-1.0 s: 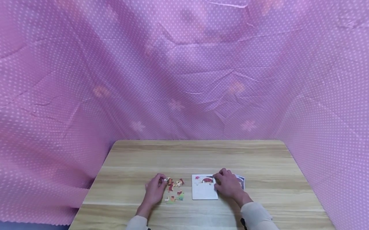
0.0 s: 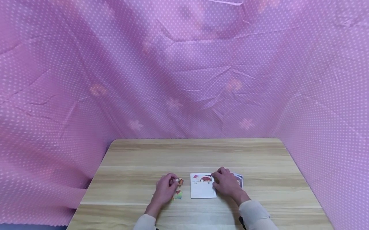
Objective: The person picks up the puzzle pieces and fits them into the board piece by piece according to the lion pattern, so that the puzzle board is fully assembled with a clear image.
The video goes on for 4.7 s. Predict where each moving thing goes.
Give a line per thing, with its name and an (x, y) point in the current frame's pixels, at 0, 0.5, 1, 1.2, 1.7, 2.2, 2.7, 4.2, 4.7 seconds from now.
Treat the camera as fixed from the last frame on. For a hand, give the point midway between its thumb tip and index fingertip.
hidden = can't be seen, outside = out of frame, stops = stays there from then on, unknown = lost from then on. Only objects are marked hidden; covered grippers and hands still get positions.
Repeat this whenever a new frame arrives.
lion tail puzzle piece: (179, 181) (185, 182) (193, 183) (195, 183) stops
left hand: (176, 180) (182, 180) (188, 180) (190, 180) (192, 182) (193, 183) (193, 183) (185, 179) (181, 181)

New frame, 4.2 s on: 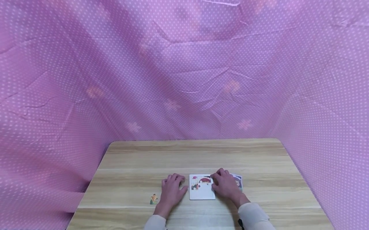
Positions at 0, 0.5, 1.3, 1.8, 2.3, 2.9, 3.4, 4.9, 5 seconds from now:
red lion mane puzzle piece: (167, 188) (167, 188) (167, 188) (167, 185) (165, 184) (169, 184) (180, 181) (197, 182) (198, 182)
left hand: (184, 182) (180, 183) (169, 186) (165, 184) (165, 184) (167, 182) (177, 179) (194, 179) (194, 179)

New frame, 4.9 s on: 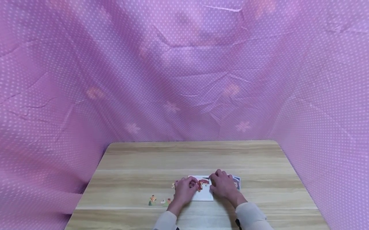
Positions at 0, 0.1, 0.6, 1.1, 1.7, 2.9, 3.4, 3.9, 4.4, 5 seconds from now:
left hand: (196, 183) (196, 183) (199, 186) (203, 190) (202, 190) (178, 185) (176, 185) stops

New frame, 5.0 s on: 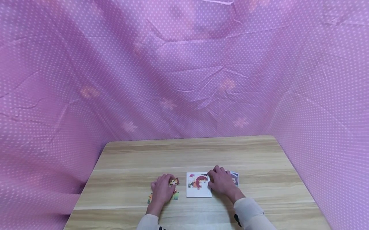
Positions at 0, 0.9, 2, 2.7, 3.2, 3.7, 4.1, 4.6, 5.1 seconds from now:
lion face puzzle piece: (174, 181) (181, 180) (198, 183) (202, 181) stops
left hand: (173, 181) (179, 178) (194, 180) (198, 178) (200, 178) (200, 180) (201, 182) (194, 182) (185, 183)

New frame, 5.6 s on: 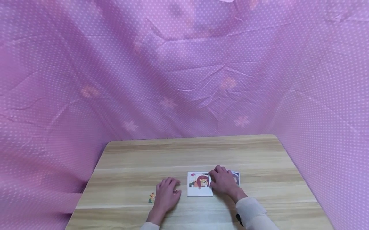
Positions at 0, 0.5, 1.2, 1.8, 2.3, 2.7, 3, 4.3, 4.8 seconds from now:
orange and green lion hind leg puzzle piece: (152, 197) (152, 197) (152, 197) (152, 197) (150, 195) (150, 194) (156, 193) (182, 189) (192, 193)
left hand: (178, 186) (169, 188) (159, 193) (152, 196) (151, 195) (151, 193) (154, 189) (179, 185) (189, 189)

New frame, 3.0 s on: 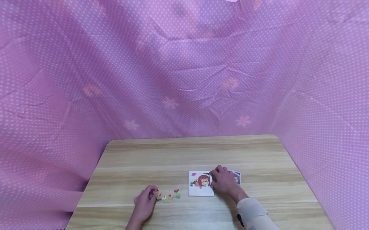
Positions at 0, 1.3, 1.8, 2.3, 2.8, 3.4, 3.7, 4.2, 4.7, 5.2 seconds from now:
orange and green lion hind leg puzzle piece: (157, 194) (185, 190) (194, 194) (197, 191) (196, 189) stops
left hand: (155, 190) (181, 186) (191, 189) (194, 187) (193, 185) (194, 188) (195, 189) (193, 187) (193, 186) (188, 187)

